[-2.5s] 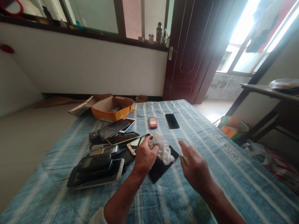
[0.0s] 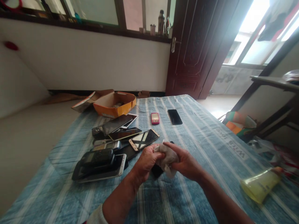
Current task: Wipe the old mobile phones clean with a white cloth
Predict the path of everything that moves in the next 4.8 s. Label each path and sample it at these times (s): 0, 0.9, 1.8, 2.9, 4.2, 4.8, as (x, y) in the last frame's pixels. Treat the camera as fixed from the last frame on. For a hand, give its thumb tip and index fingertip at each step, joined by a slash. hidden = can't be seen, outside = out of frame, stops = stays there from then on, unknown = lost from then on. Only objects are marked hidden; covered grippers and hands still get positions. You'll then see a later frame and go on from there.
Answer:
white cloth: (167, 158) (171, 156) (169, 158) (170, 154) (177, 153) (169, 144)
left hand: (167, 156)/(168, 150) (172, 154)/(166, 148) (157, 171)/(156, 157) (153, 178)/(152, 156) (155, 175)/(151, 155) (156, 174)/(152, 156)
right hand: (171, 165)/(163, 144) (172, 157)/(171, 153) (174, 164)/(169, 161) (174, 158)/(165, 155) (180, 156)/(174, 153) (173, 147)/(167, 144)

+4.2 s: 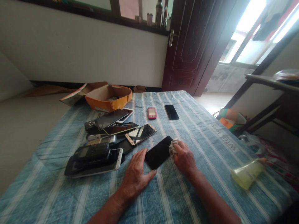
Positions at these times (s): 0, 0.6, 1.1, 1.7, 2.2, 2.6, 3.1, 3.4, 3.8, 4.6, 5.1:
white cloth: (173, 147) (165, 139) (150, 154) (170, 148) (163, 151) (168, 138) (153, 145) (169, 134) (153, 145) (174, 144) (158, 155)
large black smartphone: (159, 152) (158, 153) (162, 151) (159, 152) (160, 152) (162, 147) (166, 144) (163, 148) (168, 144) (164, 146) (165, 145)
left hand: (152, 169)/(148, 150) (152, 168)/(149, 150) (146, 170)/(146, 149) (153, 167)/(145, 153) (152, 166)/(148, 154) (158, 158)/(155, 146) (156, 160)/(151, 144) (156, 161)/(151, 144) (155, 160)/(149, 144) (156, 161)/(151, 145) (150, 150)/(152, 145)
right hand: (176, 151)/(170, 147) (169, 142)/(163, 139) (152, 162)/(147, 164) (173, 153)/(167, 147) (167, 157)/(159, 153) (171, 141)/(166, 139) (157, 146)/(153, 148) (172, 136)/(168, 134) (158, 146)/(154, 147) (177, 148)/(171, 146) (161, 159)/(156, 161)

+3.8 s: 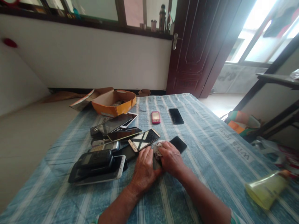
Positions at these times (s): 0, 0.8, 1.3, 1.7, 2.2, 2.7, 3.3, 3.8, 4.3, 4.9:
white cloth: (157, 151) (179, 150) (162, 163) (183, 148) (181, 145) (171, 144) (173, 150) (169, 161) (171, 160) (191, 144)
large black smartphone: (172, 150) (168, 152) (170, 151) (169, 151) (169, 149) (169, 152) (170, 155) (174, 156) (174, 158) (175, 155)
left hand: (159, 166)/(153, 150) (160, 168)/(155, 150) (154, 157)/(156, 151) (165, 166)/(157, 151) (162, 162)/(158, 148) (162, 163)/(162, 149) (166, 164)/(164, 154) (165, 161)/(167, 158) (166, 163)/(170, 161) (166, 164)/(169, 162)
right hand: (162, 152)/(158, 154) (183, 154)/(176, 152) (165, 167)/(160, 169) (187, 151)/(180, 149) (183, 149)/(179, 145) (174, 147)/(168, 145) (176, 149)/(171, 150) (172, 155)/(168, 159) (174, 156)/(169, 158) (191, 142)/(185, 139)

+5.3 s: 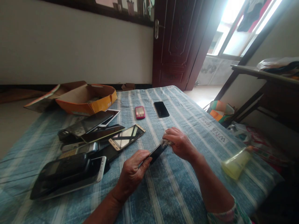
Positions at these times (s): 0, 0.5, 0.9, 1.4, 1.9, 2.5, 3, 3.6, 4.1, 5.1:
white cloth: (165, 142) (158, 152) (173, 136) (161, 147) (163, 146) (175, 134) (178, 131) (148, 143) (137, 145) (146, 142)
large black smartphone: (156, 152) (155, 154) (159, 151) (156, 154) (157, 153) (161, 148) (164, 148) (148, 151) (138, 153) (140, 151)
left hand: (149, 159)/(153, 157) (150, 158)/(153, 157) (150, 160)/(153, 158) (149, 158)/(153, 157) (150, 159)/(154, 157) (151, 160)/(154, 158) (150, 159)/(154, 159) (143, 151)/(147, 149) (137, 146)/(138, 149) (137, 148)/(139, 150)
right hand: (169, 140)/(162, 143) (162, 148)/(155, 151) (175, 135)/(168, 134) (164, 144)/(157, 147) (165, 143)/(159, 146) (173, 134)/(170, 128) (175, 131)/(174, 126) (154, 137)/(143, 140) (141, 138)/(132, 142) (145, 137)/(137, 138)

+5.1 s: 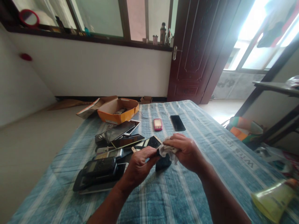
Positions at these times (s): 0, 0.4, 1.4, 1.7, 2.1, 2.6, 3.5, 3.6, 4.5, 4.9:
white cloth: (169, 152) (176, 146) (178, 149) (175, 150) (179, 152) (167, 156) (185, 158) (183, 159) (183, 157) (176, 158)
large black smartphone: (163, 161) (164, 157) (163, 156) (163, 156) (168, 154) (168, 160) (171, 162) (170, 162) stops
left hand: (160, 157)/(161, 159) (159, 156)/(162, 156) (157, 157)/(159, 158) (158, 157)/(159, 159) (165, 160)/(163, 165) (160, 160)/(162, 154) (160, 161)/(162, 160) stops
right hand: (168, 147)/(161, 147) (173, 143)/(169, 139) (172, 147)/(170, 145) (171, 148)/(168, 149) (176, 148)/(172, 150) (174, 155)/(170, 160) (189, 156)/(180, 157) (187, 156)/(178, 158) (189, 156)/(179, 155) (182, 157)/(175, 155)

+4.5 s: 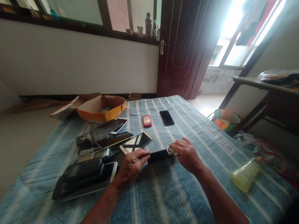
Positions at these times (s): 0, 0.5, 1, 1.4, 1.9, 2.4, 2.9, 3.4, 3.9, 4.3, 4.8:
white cloth: (171, 151) (166, 152) (162, 152) (178, 148) (150, 157) (172, 149) (183, 150) (183, 149) (180, 143) (155, 146) (154, 150)
large black smartphone: (159, 156) (158, 157) (156, 157) (161, 155) (163, 155) (160, 155) (163, 154) (163, 154) (163, 152) (150, 156) (145, 161)
left hand: (150, 156)/(151, 156) (150, 156)/(152, 155) (150, 156)/(152, 155) (149, 156)/(151, 155) (150, 156)/(151, 156) (149, 156)/(151, 155) (150, 156)/(151, 155) (149, 156)/(150, 154) (149, 157)/(152, 154) (146, 153)/(149, 149) (145, 153)/(148, 154)
right hand: (177, 149)/(169, 149) (171, 151)/(164, 149) (167, 152)/(160, 151) (183, 148)/(175, 145) (154, 156)/(150, 152) (178, 150)/(170, 146) (180, 147)/(176, 144) (181, 148)/(177, 144) (178, 142)/(173, 140) (159, 143)/(150, 144) (156, 148)/(147, 148)

